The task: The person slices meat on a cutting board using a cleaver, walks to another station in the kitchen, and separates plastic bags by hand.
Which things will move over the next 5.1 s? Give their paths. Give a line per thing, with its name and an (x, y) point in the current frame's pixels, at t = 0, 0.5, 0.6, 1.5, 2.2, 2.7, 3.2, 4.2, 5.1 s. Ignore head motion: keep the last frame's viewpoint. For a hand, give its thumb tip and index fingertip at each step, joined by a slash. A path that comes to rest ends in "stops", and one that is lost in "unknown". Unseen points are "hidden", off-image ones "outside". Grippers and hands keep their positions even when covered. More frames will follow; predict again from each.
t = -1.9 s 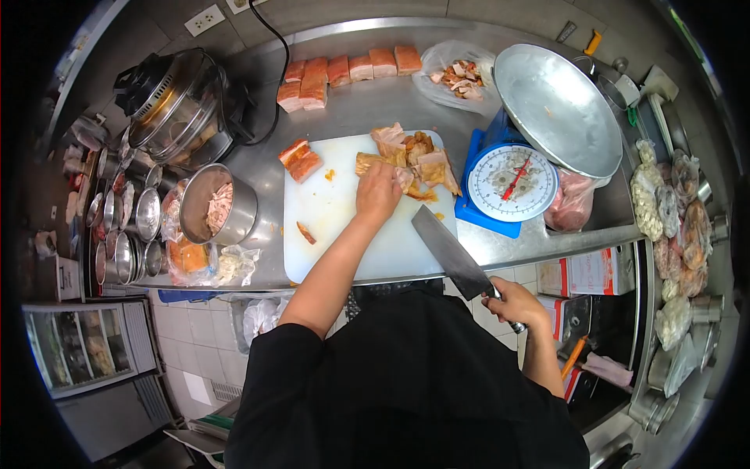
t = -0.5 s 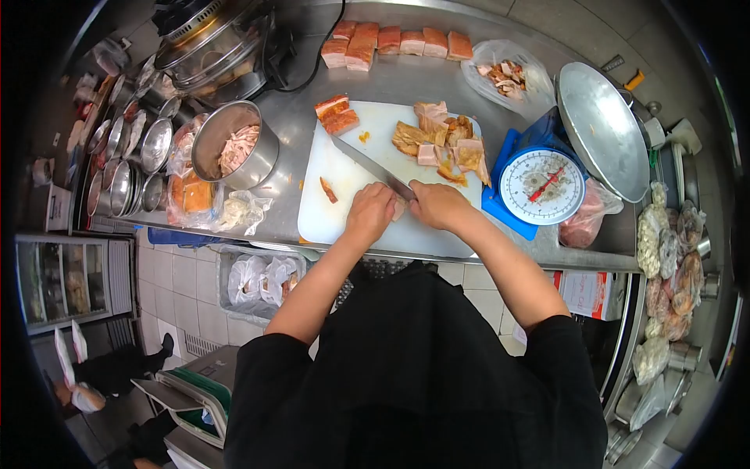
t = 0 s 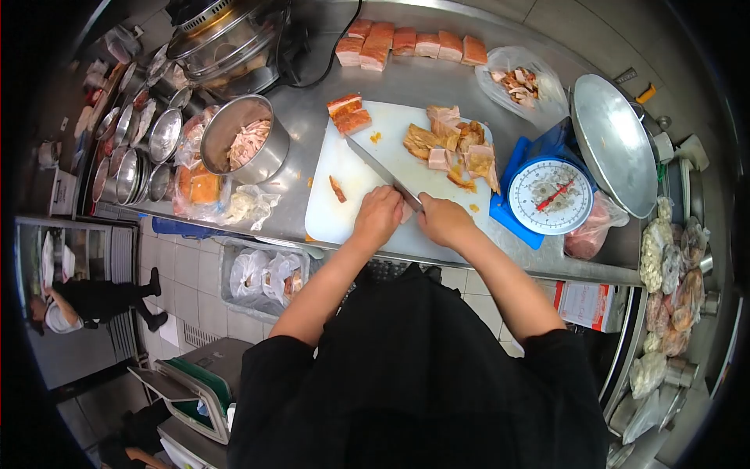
steel cleaver: (386, 175) (379, 175) (385, 182) (379, 180) (383, 187) (377, 179) (425, 161) (434, 204) (397, 180)
left hand: (398, 203)/(398, 199) (391, 208)/(392, 203) (391, 208)/(392, 202) (388, 216)/(388, 212) (391, 214)/(391, 210) (390, 215)/(389, 213) (404, 192)/(404, 186) (393, 210)/(385, 196) (392, 207)/(393, 198)
right hand: (422, 214)/(423, 204) (424, 207)/(422, 195) (426, 217)/(426, 202) (417, 220)/(418, 206) (417, 227)/(419, 215) (414, 216)/(415, 210) (445, 215)/(447, 208) (457, 248)/(465, 245) (429, 229)/(431, 212)

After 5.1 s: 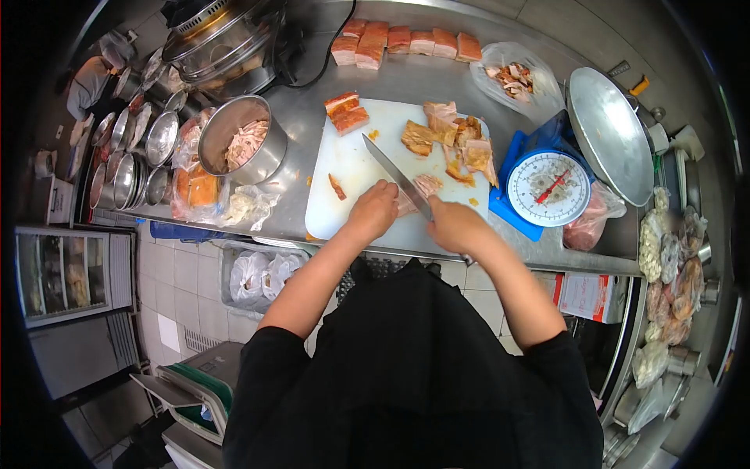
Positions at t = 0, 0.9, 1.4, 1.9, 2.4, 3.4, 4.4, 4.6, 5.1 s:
steel cleaver: (397, 176) (390, 168) (388, 168) (396, 176) (389, 168) (465, 154) (411, 224) (375, 210) (384, 198)
pale piece of pork: (407, 200) (400, 205) (404, 207) (405, 209) (405, 209) (426, 192) (391, 181) (346, 171) hidden
left hand: (392, 203)/(393, 194) (390, 204)/(391, 195) (394, 205)/(394, 204) (395, 206)/(394, 207) (397, 205)/(398, 203) (412, 189)/(414, 176) (398, 176)/(388, 157) (349, 159)/(342, 142) (260, 103)/(245, 101)
right hand: (430, 223)/(431, 206) (419, 215)/(423, 196) (421, 214)/(424, 202) (428, 219)/(431, 207) (419, 210)/(422, 198) (469, 215)/(469, 209) (425, 259)/(423, 254) (399, 250)/(397, 245) (428, 253)/(430, 243)

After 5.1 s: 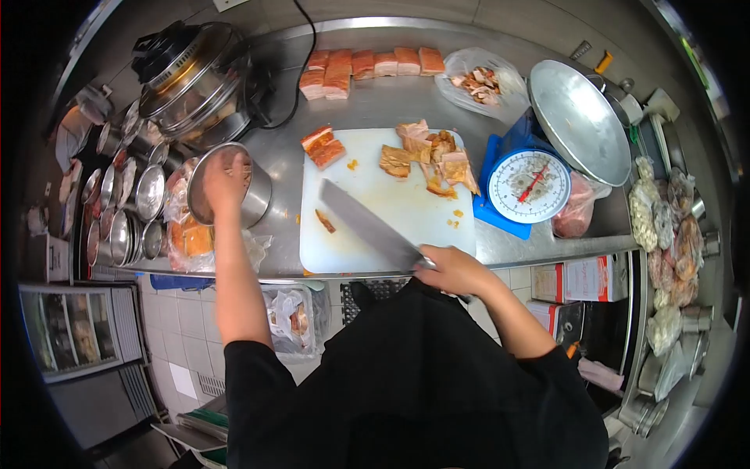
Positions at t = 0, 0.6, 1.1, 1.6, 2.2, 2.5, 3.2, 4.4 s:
steel cleaver: (370, 226) (483, 250) (481, 245) (448, 230) (448, 231) (447, 232) (448, 232) (435, 236)
pale piece of pork: hidden hidden (404, 212) (390, 212) (396, 234) (393, 234) (405, 217) (395, 220)
left hand: (239, 151)/(225, 150) (457, 174)/(456, 160) (392, 218)/(392, 208) (392, 220)/(390, 196) (379, 241)/(393, 223) (372, 247)/(377, 222) (405, 225)/(398, 199) (392, 219)/(392, 208)
right hand: (419, 272)/(421, 261) (503, 301)/(502, 296) (502, 293)/(503, 289) (476, 277)/(475, 271) (476, 280)/(475, 272) (476, 280)/(473, 272) (476, 280)/(475, 274) (477, 283)/(480, 268)

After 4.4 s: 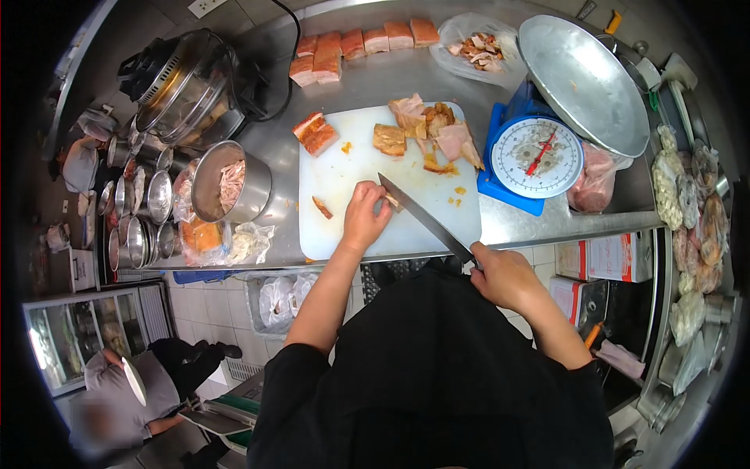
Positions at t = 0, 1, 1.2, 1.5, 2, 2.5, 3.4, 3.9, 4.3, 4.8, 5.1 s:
steel cleaver: (427, 218) (384, 187) (374, 176) (400, 164) (428, 179) (386, 174) (385, 175) (391, 184) (386, 179) (387, 177) (386, 171)
pale piece of pork: (389, 202) (390, 197) (391, 198) (373, 211) (413, 204) (413, 205) (411, 208) (410, 209) (409, 210) (410, 209) (400, 209)
left hand: (387, 201)/(385, 190) (388, 201)/(385, 191) (388, 201)/(386, 191) (360, 216)/(361, 205) (401, 211)/(407, 197) (400, 211)/(403, 200) (401, 209)/(401, 203) stops
right hand: (475, 269)/(478, 252) (433, 234)/(434, 220) (422, 218)/(421, 206) (442, 223)/(440, 211) (467, 225)/(470, 212) (438, 206)/(434, 197) (424, 213)/(430, 200) (437, 225)/(437, 208) (430, 224)/(430, 206) (431, 215)/(432, 203) (429, 215)/(431, 204)

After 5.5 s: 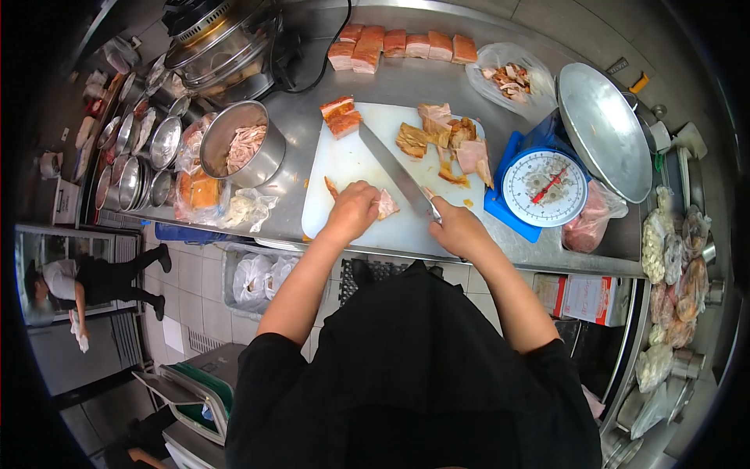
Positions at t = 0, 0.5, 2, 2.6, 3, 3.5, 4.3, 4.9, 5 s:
steel cleaver: (397, 171) (379, 172) (383, 183) (365, 174) (368, 176) (397, 159) (479, 219) (404, 221) (382, 211)
pale piece of pork: (384, 205) (398, 209) (391, 212) (387, 214) (387, 215) (403, 210) (428, 202) (384, 178) (349, 165)
left hand: (373, 202)/(375, 193) (390, 207)/(389, 199) (383, 210)/(382, 202) (381, 213)/(380, 208) (380, 213)/(378, 209) (377, 205)/(375, 202) (415, 188)/(406, 175) (393, 178)/(380, 158) (356, 162)/(345, 143)
right hand: (434, 223)/(431, 200) (419, 215)/(419, 200) (413, 231)/(416, 216) (403, 219)/(403, 203) (405, 220)/(405, 205) (417, 214)/(417, 206) (494, 281)/(492, 270) (415, 259)/(412, 250) (397, 252)/(394, 242)

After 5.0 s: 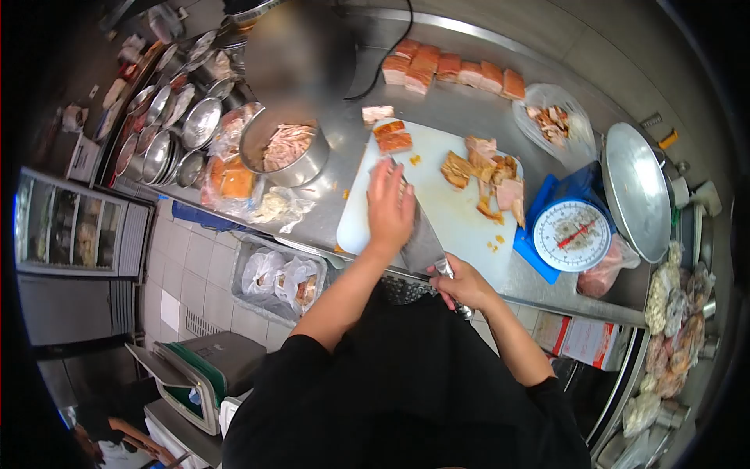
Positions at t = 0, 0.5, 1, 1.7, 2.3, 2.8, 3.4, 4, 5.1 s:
steel cleaver: (422, 237) (417, 205) (470, 248) (449, 234) (445, 226) stops
crumpled clear plastic: (281, 208) (281, 208) (281, 204) (327, 196) (326, 207) hidden hidden hidden (245, 460)
thin strip of pork rind: (373, 204) (373, 204) (373, 204) (373, 204) (373, 204) (379, 204) (381, 173) stops
left hand: (408, 186)/(400, 165) (274, 110)/(271, 122) (280, 193)/(271, 196) (325, 199)/(326, 189) (326, 200)/(329, 200) (369, 208)/(370, 201) (362, 171)/(361, 165) (296, 245)/(302, 252) (244, 462)/(244, 467)
right hand: (433, 279)/(430, 269) (445, 274)/(445, 262) (497, 299)/(502, 289) (488, 281)/(490, 263) (457, 267)/(461, 253) (430, 283)/(434, 272) (441, 279)/(444, 269) (428, 278)/(423, 268) (292, 360)/(291, 356)

